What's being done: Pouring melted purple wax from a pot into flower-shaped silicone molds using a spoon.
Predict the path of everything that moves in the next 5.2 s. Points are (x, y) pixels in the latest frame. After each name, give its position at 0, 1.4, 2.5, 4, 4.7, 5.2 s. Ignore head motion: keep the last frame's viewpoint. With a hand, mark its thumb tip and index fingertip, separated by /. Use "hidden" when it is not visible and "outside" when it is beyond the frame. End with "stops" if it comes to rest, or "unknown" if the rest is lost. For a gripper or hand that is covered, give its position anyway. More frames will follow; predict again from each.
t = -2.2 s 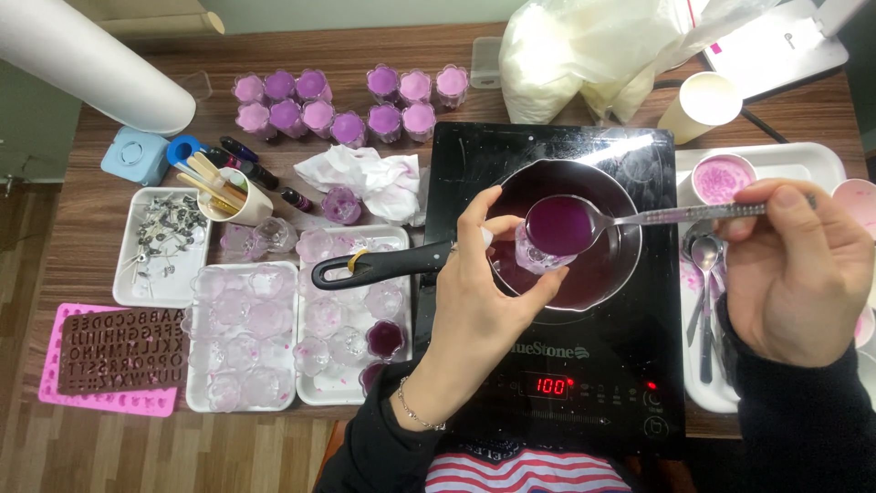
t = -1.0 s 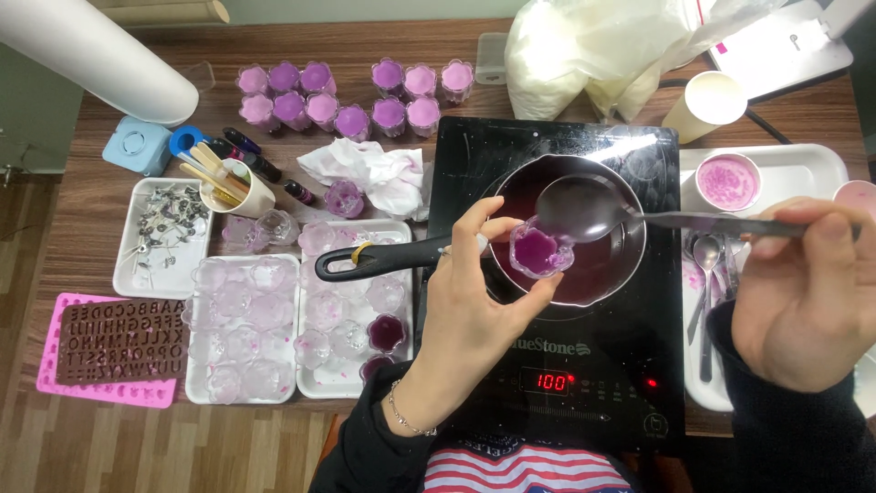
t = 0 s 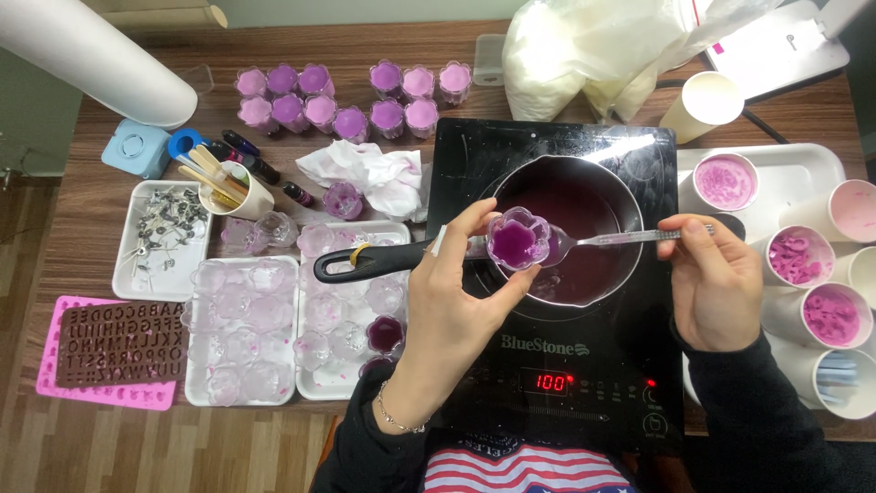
metal spoon: (613, 240) (653, 210) (682, 191) (643, 210) (661, 201) (654, 220)
clear flower-shaped mold: (517, 240) (551, 240) (543, 236) (525, 238) (544, 240) (543, 237)
left hand: (533, 267)/(492, 202) (571, 260)/(510, 178) (559, 267)/(501, 187) (544, 264)/(493, 195) (556, 266)/(514, 190) (556, 265)/(504, 187)
right hand: (693, 224)/(669, 223) (781, 202)/(748, 220) (813, 211)/(775, 225) (747, 205)/(726, 211) (804, 186)/(776, 207) (783, 217)/(746, 229)

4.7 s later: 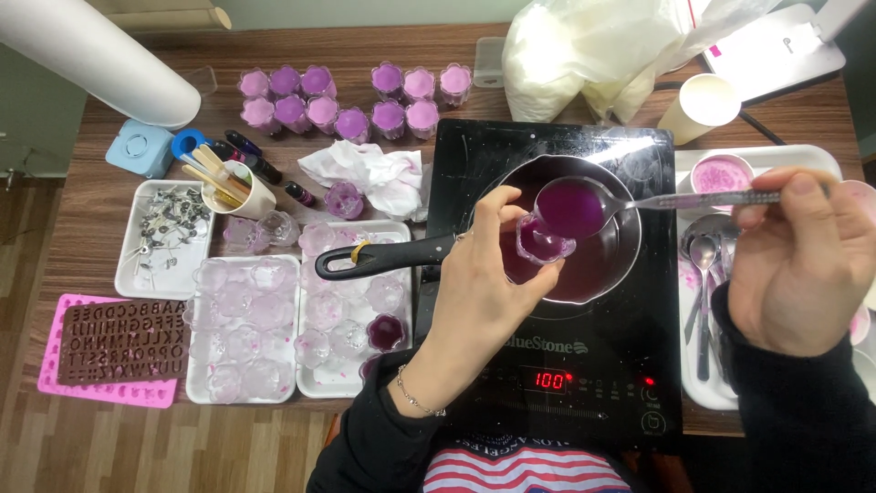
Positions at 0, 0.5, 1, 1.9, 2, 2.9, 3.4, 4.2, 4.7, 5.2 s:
metal spoon: (660, 203) (652, 222) (640, 256) (625, 231) (617, 240) (668, 187) (645, 208) (633, 260) (658, 243) (656, 226)
clear flower-shaped mold: (543, 240) (543, 237) (538, 239) (525, 231) (524, 231) (526, 238) (541, 239) (536, 239) (535, 241) (528, 233)
left hand: (555, 265)/(514, 191) (556, 265)/(504, 187) (553, 264)/(502, 186) (540, 259)/(494, 190) (540, 257)/(493, 188) (540, 264)/(499, 201) (553, 262)/(507, 184) (549, 263)/(498, 187) stops
right hand: (800, 188)/(772, 209) (780, 218)/(743, 231) (759, 302)/(733, 291) (703, 217)/(679, 228) (685, 224)/(665, 226) (793, 185)/(770, 206) (768, 191)/(738, 199) (763, 291)/(734, 283) (808, 268)/(770, 257) (771, 225)/(737, 243)

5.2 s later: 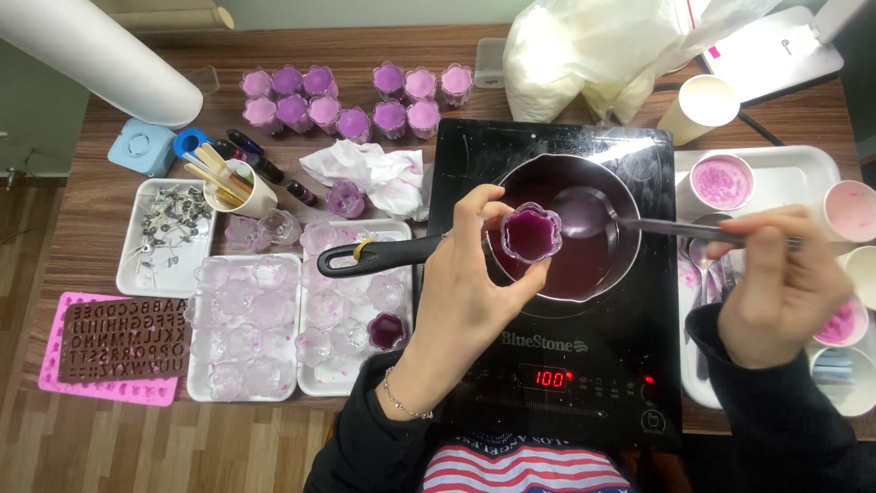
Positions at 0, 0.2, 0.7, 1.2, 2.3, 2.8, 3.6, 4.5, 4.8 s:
metal spoon: (657, 227) (632, 239) (618, 241) (648, 209) (648, 229) (634, 276) (676, 215) (621, 235) (642, 216)
right hand: (772, 226)/(738, 244) (719, 222)/(694, 230) (694, 221)/(670, 227) (752, 203)/(730, 211) (770, 220)/(736, 233) (763, 309)/(745, 309) (849, 229)/(793, 237) (698, 219)/(674, 227) (740, 206)/(715, 216)

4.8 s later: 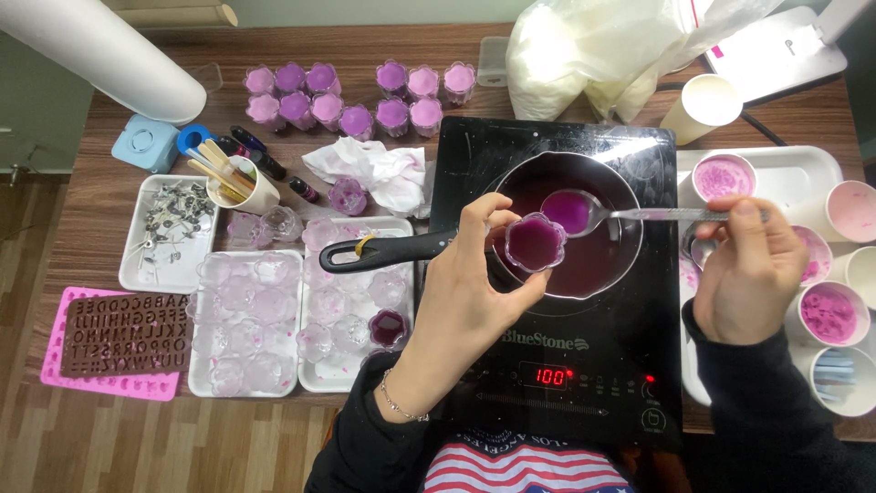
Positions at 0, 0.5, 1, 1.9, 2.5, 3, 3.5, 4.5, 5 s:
metal spoon: (643, 215) (659, 203) (645, 223) (675, 186) (625, 226) (592, 233) stops
clear flower-shaped mold: (535, 242) (539, 241) (541, 239) (539, 239) (530, 249) (515, 263) (483, 292) (318, 369) (288, 369)
left hand: (547, 270)/(504, 199) (549, 268)/(510, 196) (551, 265)/(510, 192) (549, 270)/(507, 192) (540, 277)/(498, 203) (527, 290)/(481, 220) (498, 319)/(442, 251) (343, 391)/(280, 336) (319, 393)/(257, 347)
right hand: (741, 206)/(716, 216) (781, 195)/(752, 210) (761, 212)/(729, 216) (801, 197)/(773, 209) (685, 222)/(667, 220) (671, 235)/(692, 226) (533, 333)/(553, 275) (313, 401)/(284, 323) (281, 402)/(246, 332)

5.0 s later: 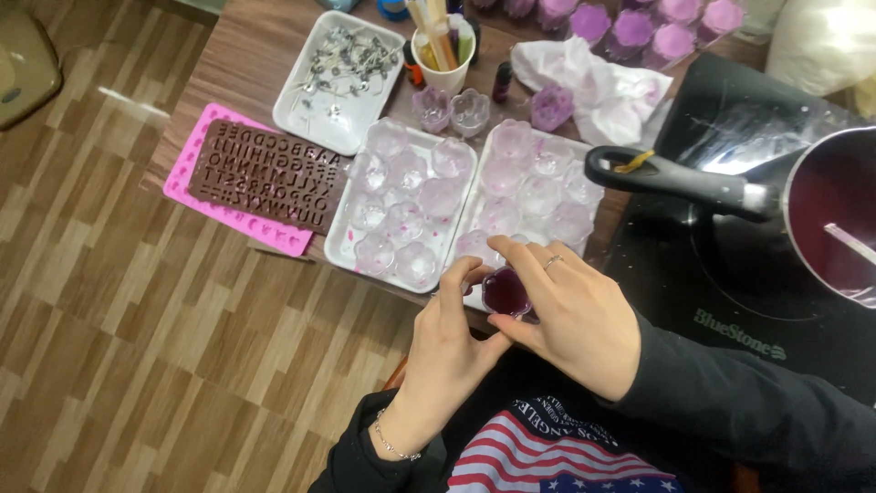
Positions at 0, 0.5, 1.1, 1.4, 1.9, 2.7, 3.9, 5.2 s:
clear flower-shaped mold: (506, 290) (501, 291) (499, 288) (497, 288) (495, 287) (495, 287) (489, 299) (489, 299)
clear flower-shaped mold: (525, 261) (525, 261) (525, 261) (525, 261) (525, 261) (525, 261) (513, 256) (639, 306)
left hand: (510, 325)/(473, 257) (505, 322)/(477, 259) (503, 320)/(475, 261) (499, 321)/(475, 263) (499, 320)/(478, 263) (509, 309)/(481, 263) (466, 270)/(466, 252) (637, 344)/(631, 277)
right hand: (496, 322)/(494, 236) (496, 323)/(494, 248) (498, 317)/(493, 247) (497, 317)/(490, 248) (497, 314)/(489, 250) (549, 260)/(547, 252) (516, 281)/(528, 278) (660, 360)/(655, 331)

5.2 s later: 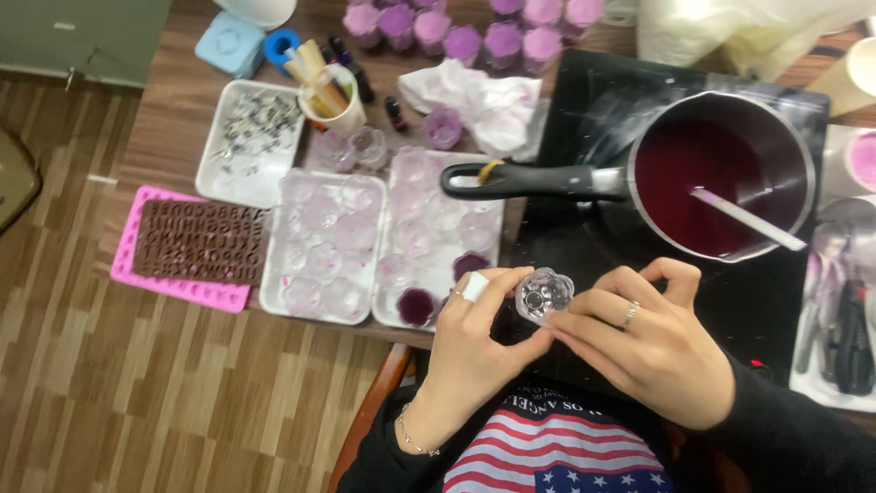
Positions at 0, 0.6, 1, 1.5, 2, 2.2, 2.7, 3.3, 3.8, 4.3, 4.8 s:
metal spoon: (732, 211) (738, 208) (731, 197) (729, 213) (789, 193) (774, 194) (753, 223) (764, 204) (827, 174) (806, 201) (822, 227)
clear flower-shaped mold: (543, 294) (681, 281) (689, 265) (693, 267) (684, 264) (671, 263) (685, 261) (743, 231) (755, 188) (758, 179) (760, 176)
left hand: (548, 330)/(529, 269) (647, 324)/(635, 264) (656, 313)/(640, 252) (657, 320)/(645, 256) (655, 313)/(637, 254) (647, 308)/(625, 253) (655, 310)/(634, 250) (687, 290)/(670, 218) (705, 247)/(680, 190) (714, 232)/(683, 170) (709, 235)/(687, 173)
right hand: (564, 343)/(553, 316) (768, 264)/(795, 244) (770, 243)/(780, 223) (771, 248)/(777, 232) (809, 224)/(813, 205) (815, 218)/(813, 211) (834, 222)/(807, 223) outside/(867, 211) outside outside outside

